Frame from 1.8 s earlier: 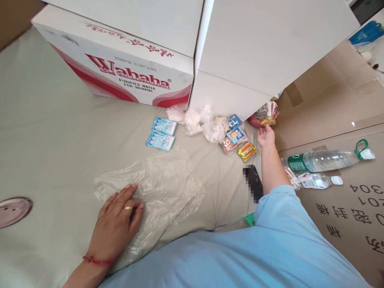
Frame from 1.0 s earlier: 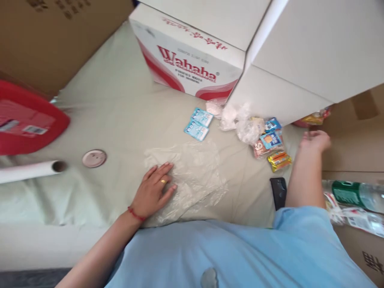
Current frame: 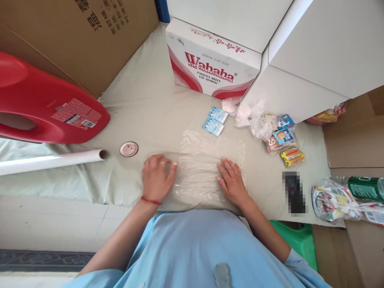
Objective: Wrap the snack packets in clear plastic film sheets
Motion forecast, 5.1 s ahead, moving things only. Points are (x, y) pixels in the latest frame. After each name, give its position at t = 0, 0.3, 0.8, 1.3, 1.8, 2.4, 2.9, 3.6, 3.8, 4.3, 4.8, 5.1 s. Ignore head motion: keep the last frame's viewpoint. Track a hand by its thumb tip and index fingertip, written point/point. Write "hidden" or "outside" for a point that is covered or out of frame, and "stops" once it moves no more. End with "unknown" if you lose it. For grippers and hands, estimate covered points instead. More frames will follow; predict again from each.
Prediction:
blue snack packet: (213, 126) (213, 126) (213, 126) (213, 126) (213, 127) (232, 131) (204, 163) (208, 165) (208, 165) (208, 165) (207, 163) (204, 164)
clear plastic film sheet: (209, 166) (207, 168) (208, 165) (209, 170) (209, 169) (210, 169) (210, 167) (206, 167) (207, 163) (205, 156) stops
left hand: (176, 164)/(173, 161) (189, 165)/(187, 167) (159, 164)/(153, 162) (200, 166)/(201, 152) (199, 166)/(200, 152) (199, 165)/(199, 152) (196, 163)/(199, 151) (168, 179)/(185, 172) (167, 179)/(184, 173) (180, 154)/(175, 163) (178, 148)/(174, 155) (186, 167)/(193, 161)
right hand: (219, 178)/(217, 164) (218, 176)/(216, 163) (217, 176)/(216, 162) (224, 182)/(221, 169) (219, 125)/(226, 119) (240, 130)/(241, 128) (206, 169)/(201, 160) (219, 194)/(217, 196) (224, 171)/(225, 173) (229, 159)/(229, 160) (217, 169)/(211, 164) (212, 170)/(206, 162)

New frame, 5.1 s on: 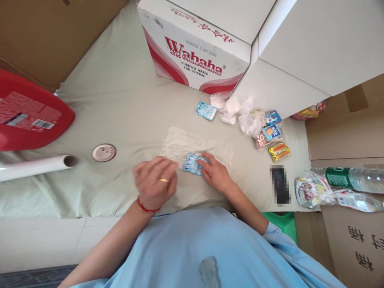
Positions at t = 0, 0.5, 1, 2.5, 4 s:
blue snack packet: (194, 164) (199, 166) (193, 163) (196, 162) (209, 174)
clear plastic film sheet: (195, 154) (193, 154) (188, 158) (204, 167) (208, 174)
left hand: (174, 170)/(181, 164) (191, 168)/(200, 160) (189, 168)/(190, 172) (201, 169)/(206, 165) (201, 179)/(202, 176)
right hand: (202, 169)/(196, 162) (202, 145)/(205, 132) (198, 173)/(188, 165) (218, 173)/(217, 169) (214, 167)/(209, 165)

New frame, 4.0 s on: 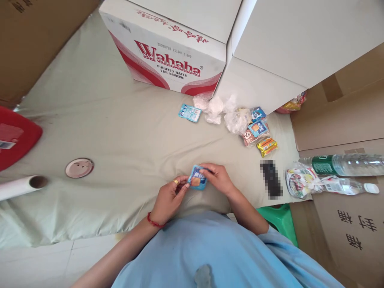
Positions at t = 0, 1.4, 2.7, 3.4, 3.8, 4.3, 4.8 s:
blue snack packet: (197, 178) (259, 128) stops
clear plastic film sheet: (197, 178) (259, 128) stops
clear plastic film sheet: (200, 102) (200, 103) (176, 163) (185, 163) (186, 176) (184, 166) (182, 165)
left hand: (189, 183)/(191, 180) (183, 183)/(188, 182) (176, 166)/(178, 170) (166, 162)/(169, 166) (174, 167)/(170, 163) (167, 165)/(165, 167) (178, 172)/(174, 172)
right hand: (201, 169)/(197, 168) (208, 106)/(204, 105) (214, 138)/(210, 133) (199, 156)/(201, 161) (198, 161)/(202, 162) (202, 155)/(204, 148) (187, 168)/(188, 164)

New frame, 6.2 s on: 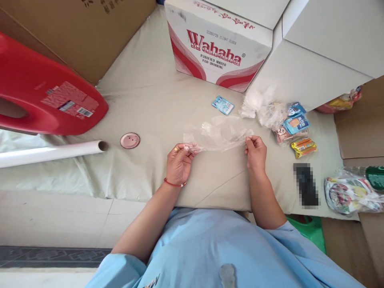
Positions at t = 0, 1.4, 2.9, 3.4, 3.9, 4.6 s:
blue snack packet: (223, 105) (223, 105) (219, 103) (226, 118) (206, 144) (210, 146)
clear plastic film sheet: (218, 134) (204, 158) (205, 150) stops
left hand: (190, 147)/(187, 148) (151, 162)/(153, 154) (193, 146)/(193, 131) (192, 146)/(191, 132) (191, 145)/(191, 132) (178, 170)/(188, 159)
right hand: (247, 137)/(249, 139) (231, 139)/(235, 143) (218, 107)/(224, 99) (233, 115)/(229, 113) (210, 143)/(206, 141) (222, 178)/(215, 176)

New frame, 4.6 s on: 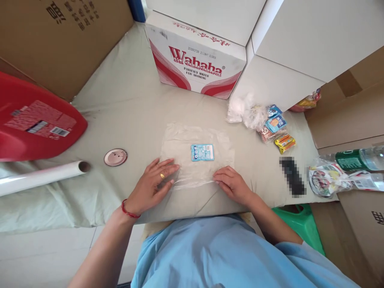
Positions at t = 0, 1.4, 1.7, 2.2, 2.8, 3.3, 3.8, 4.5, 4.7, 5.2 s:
blue snack packet: (202, 152) (203, 152) (199, 154) (197, 155) (199, 153) (198, 152) (191, 150) (203, 147) (198, 155) (236, 143)
clear plastic film sheet: (197, 156) (192, 142) (188, 148) (193, 151) (200, 155) (207, 155) (188, 150) (201, 147) (197, 155) (237, 142)
left hand: (172, 181)/(182, 168) (193, 153)/(199, 147) (193, 153)/(199, 149) (170, 145)/(160, 131) (189, 147)/(189, 146) (206, 162)/(208, 164) (200, 162)/(204, 164) (186, 144)/(186, 137) (202, 154)/(202, 150) (202, 153)/(201, 151)
right hand: (218, 182)/(211, 181) (203, 133)/(204, 133) (204, 152)/(200, 153) (204, 161)/(200, 144) (202, 165)/(190, 161) (224, 160)/(226, 153) (196, 147)/(193, 149) (211, 145)/(208, 143) (209, 148)/(206, 146) (241, 141)/(237, 139)

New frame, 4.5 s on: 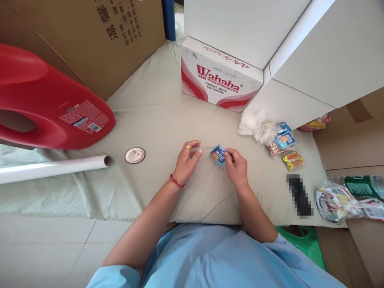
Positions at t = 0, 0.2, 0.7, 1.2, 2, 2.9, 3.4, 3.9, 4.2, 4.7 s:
blue snack packet: (219, 155) (213, 163) (244, 156) (280, 135) (284, 133) stops
clear plastic film sheet: (219, 155) (213, 163) (244, 156) (280, 135) (284, 133) stops
clear plastic film sheet: (266, 133) (266, 133) (266, 133) (266, 133) (265, 137) (208, 148) (212, 148) (215, 148) (204, 151) (216, 166)
left hand: (202, 151)/(201, 144) (215, 162)/(214, 158) (214, 160)/(212, 158) (213, 161)/(212, 160) (214, 161)/(215, 163) (209, 155)/(206, 158) (195, 145)/(191, 150) (196, 144)/(197, 151) (193, 144)/(193, 147) (190, 154)/(186, 153)
right hand: (224, 154)/(220, 152) (221, 157)/(218, 155) (252, 154)/(247, 151) (290, 130)/(286, 131) (268, 134)/(271, 134) (222, 155)/(222, 151) (229, 151)/(230, 153) (237, 141)/(234, 138) (209, 143)/(213, 136) (231, 197)/(230, 194)

